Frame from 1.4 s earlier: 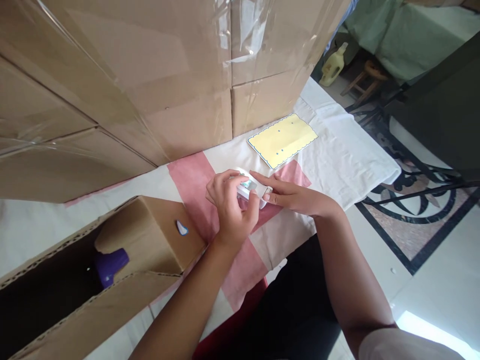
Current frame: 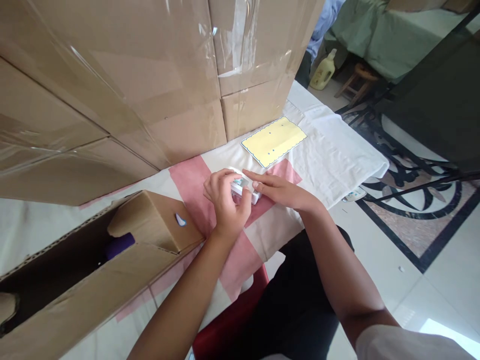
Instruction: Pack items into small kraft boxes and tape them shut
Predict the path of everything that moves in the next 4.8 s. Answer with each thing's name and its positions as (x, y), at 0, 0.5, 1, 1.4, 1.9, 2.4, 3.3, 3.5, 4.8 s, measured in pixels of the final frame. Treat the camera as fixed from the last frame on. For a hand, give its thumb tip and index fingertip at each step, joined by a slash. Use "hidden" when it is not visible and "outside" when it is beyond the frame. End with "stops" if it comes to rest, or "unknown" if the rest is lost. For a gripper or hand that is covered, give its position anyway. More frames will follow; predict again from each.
right hand: (250, 184)/(240, 169) (250, 184)/(239, 169) (251, 184)/(238, 171) (248, 187)/(237, 171) (269, 183)/(266, 193) (264, 190)/(268, 192) (264, 197)/(265, 188) (264, 197)/(265, 187) (264, 194)/(268, 184)

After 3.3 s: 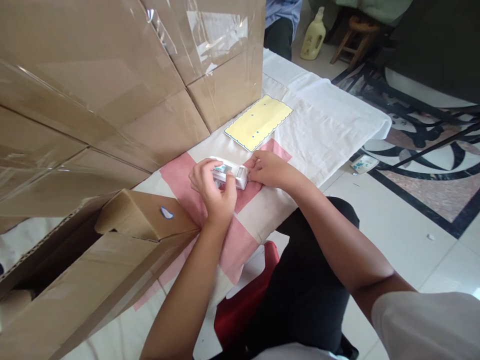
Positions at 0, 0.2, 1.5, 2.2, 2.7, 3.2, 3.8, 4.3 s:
left hand: (227, 175)/(224, 166) (227, 175)/(224, 166) (228, 175)/(225, 166) (228, 176)/(225, 166) (228, 176)/(224, 166) (223, 175)/(219, 163) (220, 163)/(217, 156) (219, 162)/(220, 158)

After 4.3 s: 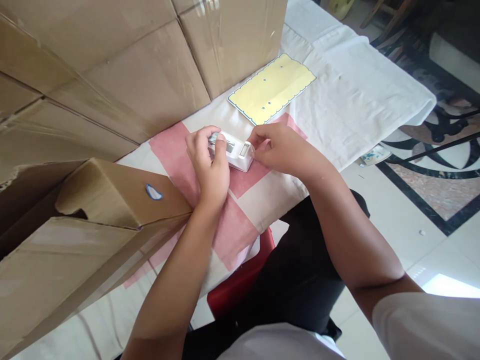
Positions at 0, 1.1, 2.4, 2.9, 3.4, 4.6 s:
right hand: (257, 156)/(252, 154) (258, 157)/(254, 156) (258, 157)/(251, 156) (237, 135)/(236, 147) (228, 148)/(233, 153) (249, 127)/(247, 135)

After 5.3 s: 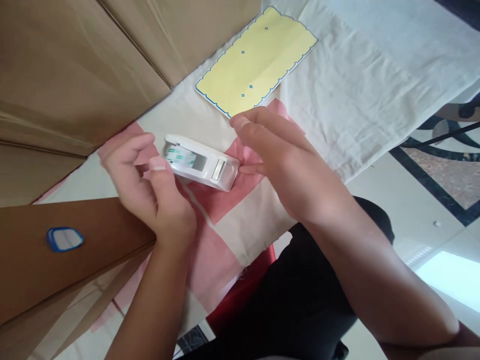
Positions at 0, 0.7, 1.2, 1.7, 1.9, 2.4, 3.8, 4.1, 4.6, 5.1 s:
white tape dispenser: (201, 163) (201, 163) (201, 163) (201, 163) (201, 163) (196, 169) (183, 171) (179, 177) (167, 183) (167, 183)
strip of clear tape: hidden hidden hidden hidden hidden hidden hidden (217, 177) (181, 186) hidden
left hand: (160, 165)/(154, 135) (180, 177)/(171, 150) unknown
right hand: (234, 115)/(237, 138) (232, 111)/(237, 135) (244, 98)/(238, 120) (256, 81)/(246, 118) (250, 82)/(245, 106) (238, 56)/(231, 111) (233, 187)/(240, 158) (226, 189)/(234, 156) (185, 186)/(191, 130) unknown

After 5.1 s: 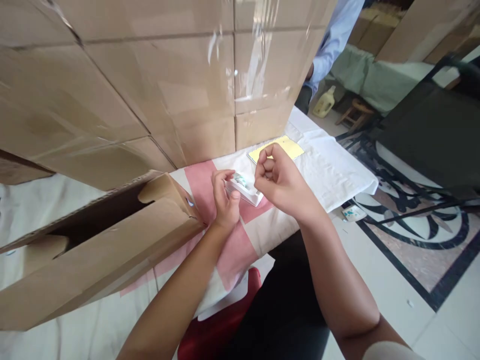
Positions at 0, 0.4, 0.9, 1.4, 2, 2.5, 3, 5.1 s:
long kraft box: (109, 245) (109, 245) (144, 228) (158, 218) (154, 216) (151, 218) (149, 220) (137, 205)
strip of clear tape: (253, 186) (164, 255) (31, 311) outside hidden hidden hidden (57, 221)
left hand: (237, 191)/(235, 173) (172, 270)/(192, 249) outside outside (27, 271)/(64, 275) (27, 273)/(52, 269) (55, 274)/(49, 278) (272, 264)/(263, 261)
right hand: (256, 182)/(262, 164) (201, 259)/(188, 255) (7, 302)/outside (60, 280)/(70, 228) (71, 278)/(72, 232) (72, 277)/(74, 234) (73, 283)/(70, 239) (248, 182)/(255, 189)

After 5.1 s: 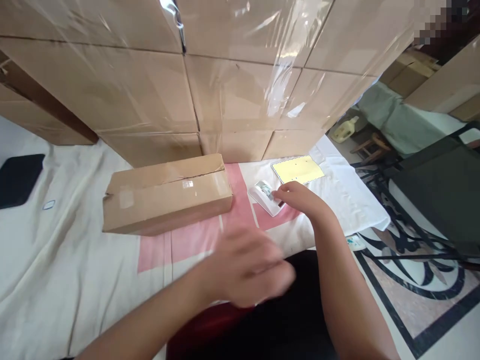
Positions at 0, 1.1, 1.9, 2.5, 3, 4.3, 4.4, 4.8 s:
left hand: (300, 278)/(291, 273) (276, 231)/(279, 219) (275, 231)/(280, 220) (275, 232)/(280, 221) (275, 232)/(280, 221) (276, 232)/(280, 220) (276, 232)/(280, 220) (274, 237)/(277, 238)
right hand: (274, 194)/(279, 203) (280, 201)/(283, 207) (283, 202)/(289, 213) (282, 206)/(293, 215) (286, 214)/(302, 220) (279, 200)/(284, 214) (279, 200)/(282, 212) (268, 210)/(274, 201)

